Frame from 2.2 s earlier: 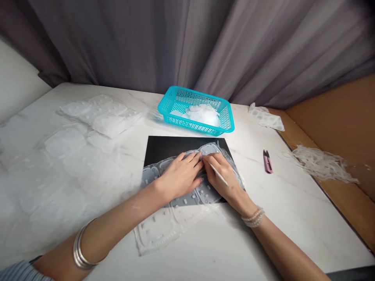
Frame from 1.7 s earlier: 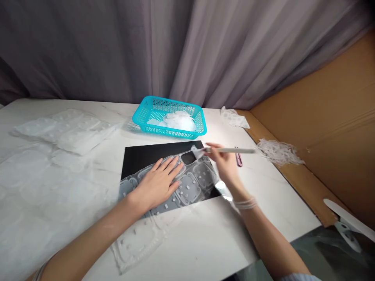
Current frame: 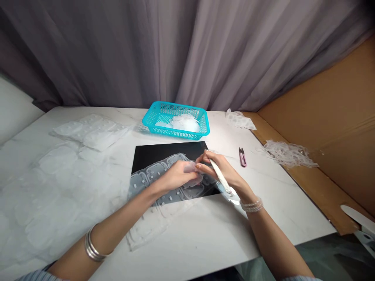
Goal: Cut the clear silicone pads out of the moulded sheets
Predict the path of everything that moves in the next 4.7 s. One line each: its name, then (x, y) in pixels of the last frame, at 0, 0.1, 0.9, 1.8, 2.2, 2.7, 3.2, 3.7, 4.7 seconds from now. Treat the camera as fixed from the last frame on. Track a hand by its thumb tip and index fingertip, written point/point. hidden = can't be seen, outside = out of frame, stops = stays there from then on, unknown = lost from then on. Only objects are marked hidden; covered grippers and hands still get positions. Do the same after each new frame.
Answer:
white-handled craft knife: (219, 175) (216, 175) (221, 160) (226, 176) (220, 183) (235, 170) (199, 122) (231, 169) (226, 169)
clear moulded silicone sheet: (167, 195) (167, 195) (167, 195) (167, 195) (167, 195) (167, 195) (167, 195) (168, 185) (164, 180)
clear square silicone pad: (193, 174) (193, 174) (184, 160) (186, 161) (186, 158) (193, 157) hidden hidden hidden
left hand: (201, 172)/(200, 177) (201, 170)/(199, 177) (184, 149)/(190, 148) (179, 150)/(192, 145) (174, 143)/(188, 144) (185, 155)/(191, 153) (184, 154)/(187, 149) (196, 191)/(203, 180) (195, 189)/(200, 177)
right hand: (198, 165)/(208, 167) (198, 163)/(209, 165) (212, 149)/(221, 152) (202, 157)/(216, 164) (197, 163)/(210, 174) (204, 157)/(218, 164) (196, 111)/(204, 117) (221, 166)/(229, 166) (206, 166)/(205, 170)

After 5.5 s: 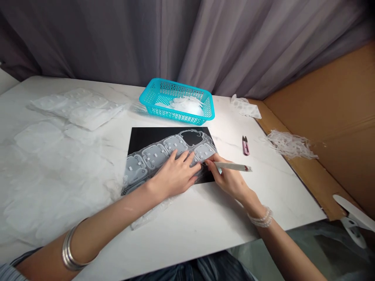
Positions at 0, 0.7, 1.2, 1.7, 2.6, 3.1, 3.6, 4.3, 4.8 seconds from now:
white-handled craft knife: (229, 166) (209, 183) (267, 145) (283, 160) (225, 177) (231, 158) (266, 180) (267, 165) (226, 184)
clear square silicone pad: (203, 151) (203, 151) (227, 146) (206, 163) (199, 164) (208, 159) (210, 152) (210, 154) (204, 150)
left hand: (197, 175)/(199, 165) (197, 174)/(197, 160) (195, 173)/(200, 159) (206, 137)/(219, 158) (208, 160)/(205, 164) (215, 157)/(216, 154) (216, 155)/(215, 137) (209, 149)/(210, 138) (191, 135)/(206, 138)
right hand: (207, 160)/(208, 166) (202, 166)/(195, 157) (247, 140)/(242, 140) (249, 143)/(233, 145) (213, 159)/(223, 166) (229, 144)/(234, 151) (221, 154)/(240, 164) (223, 148)/(241, 154) (206, 167)/(215, 173)

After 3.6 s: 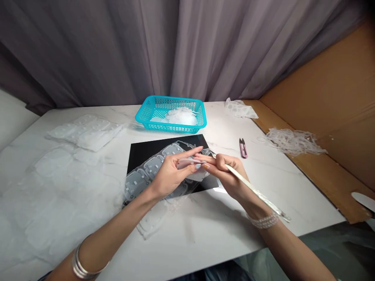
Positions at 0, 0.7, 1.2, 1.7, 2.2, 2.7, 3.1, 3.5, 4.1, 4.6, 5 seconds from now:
white-handled craft knife: (249, 186) (252, 170) (217, 192) (207, 116) (216, 150) (201, 150) (213, 149) (185, 150) (184, 158) (181, 168) (189, 156)
clear moulded silicone sheet: (158, 173) (158, 173) (158, 173) (158, 173) (159, 188) (159, 186) (155, 189) (157, 191) (156, 192) (160, 191) (164, 187)
clear square silicone pad: (193, 163) (195, 165) (190, 162) (195, 103) hidden hidden hidden hidden hidden hidden hidden
left hand: (202, 164)/(202, 146) (196, 159)/(199, 147) (180, 147)/(194, 149) (171, 144)/(180, 142) (165, 154)/(168, 148) (166, 151)/(168, 151) (161, 159)/(165, 155) (165, 176)/(170, 166) (163, 177)/(169, 165) (162, 176)/(167, 165) (162, 176)/(168, 162)
right hand: (205, 164)/(225, 172) (209, 157)/(229, 161) (197, 176)/(205, 182) (199, 99)/(209, 110) (202, 142)/(216, 145) (189, 148)/(199, 144) (193, 140)/(192, 144) (166, 154)/(166, 156) (167, 162)/(167, 166) (167, 163)/(161, 161) (175, 153)/(170, 151)

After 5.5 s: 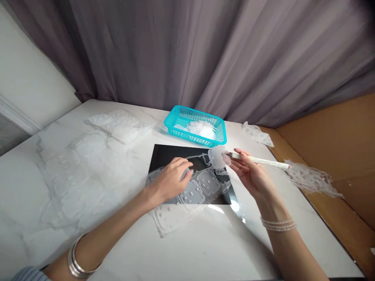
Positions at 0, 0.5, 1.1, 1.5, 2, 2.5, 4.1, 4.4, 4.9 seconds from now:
white-handled craft knife: (258, 160) (225, 164) (222, 164) (231, 169) (238, 166) (230, 164) hidden (236, 165) (234, 173)
clear moulded silicone sheet: (185, 190) (185, 193) (181, 186) (188, 189) (188, 189) (188, 189) (186, 187) (190, 181) (181, 177)
clear square silicone pad: (218, 157) (193, 175) (172, 160) (184, 163) (186, 162) (187, 159) hidden hidden hidden
left hand: (191, 168)/(195, 166) (203, 167)/(200, 170) (181, 152)/(180, 151) (188, 154)/(190, 152) (188, 155)/(191, 151) (180, 151)/(188, 147) (184, 164)/(184, 165) (184, 159)/(186, 159) (203, 196)/(208, 184)
right hand: (240, 156)/(234, 152) (204, 157)/(218, 163) (212, 158)/(221, 161) (206, 156)/(220, 159) (205, 156)/(220, 160) (200, 163)/(217, 164) unknown

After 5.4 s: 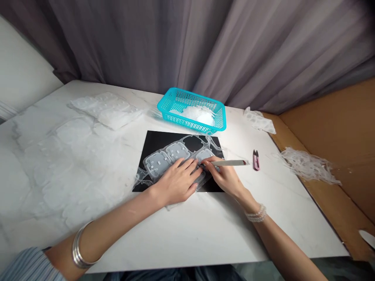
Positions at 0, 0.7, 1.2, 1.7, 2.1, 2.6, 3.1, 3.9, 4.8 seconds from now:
white-handled craft knife: (226, 163) (224, 180) (210, 190) (282, 159) (284, 170) (241, 169) (242, 165) (254, 176) (283, 192)
clear moulded silicone sheet: (176, 162) (177, 164) (178, 163) (181, 162) (189, 163) stops
clear square silicone pad: (204, 156) (204, 156) (204, 156) (237, 156) (212, 172) (204, 165) (201, 166) (203, 171) (212, 171)
left hand: (198, 183)/(204, 168) (198, 182)/(203, 170) (198, 181)/(200, 168) (202, 180)/(205, 168) (217, 156)/(217, 162) (210, 155)/(205, 156) (204, 156)/(201, 157) (213, 164)/(205, 156) (223, 168)/(224, 162)
right hand: (206, 162)/(203, 166) (207, 168)/(198, 166) (203, 174)/(194, 163) (263, 150)/(258, 147) (245, 153)/(237, 161) (220, 154)/(234, 160) (216, 154)/(229, 159) (219, 162)/(235, 165) (235, 161)/(254, 172)

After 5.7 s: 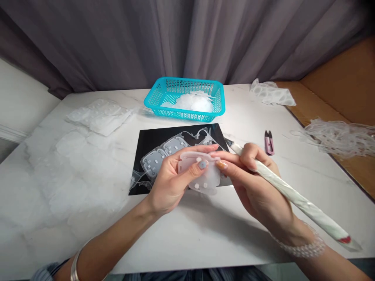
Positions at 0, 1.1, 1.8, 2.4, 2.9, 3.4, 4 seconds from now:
white-handled craft knife: (287, 191) (273, 190) (275, 182) (268, 134) (256, 144) (213, 179) (214, 206)
clear moulded silicone sheet: (167, 158) (167, 158) (167, 158) (167, 158) (163, 166) stops
clear square silicone pad: (200, 173) (201, 177) (207, 166) (212, 120) hidden hidden hidden
left hand: (207, 159)/(212, 148) (199, 160)/(199, 159) (197, 162)/(199, 160) (178, 146)/(184, 143) (180, 174)/(186, 172) (175, 192)/(181, 181) (173, 192)/(180, 182)
right hand: (220, 159)/(250, 169) (219, 163)/(248, 173) (220, 155)/(247, 168) (226, 109)/(245, 120) (231, 123)/(216, 126) (183, 175)/(183, 177) (186, 186)/(180, 188)

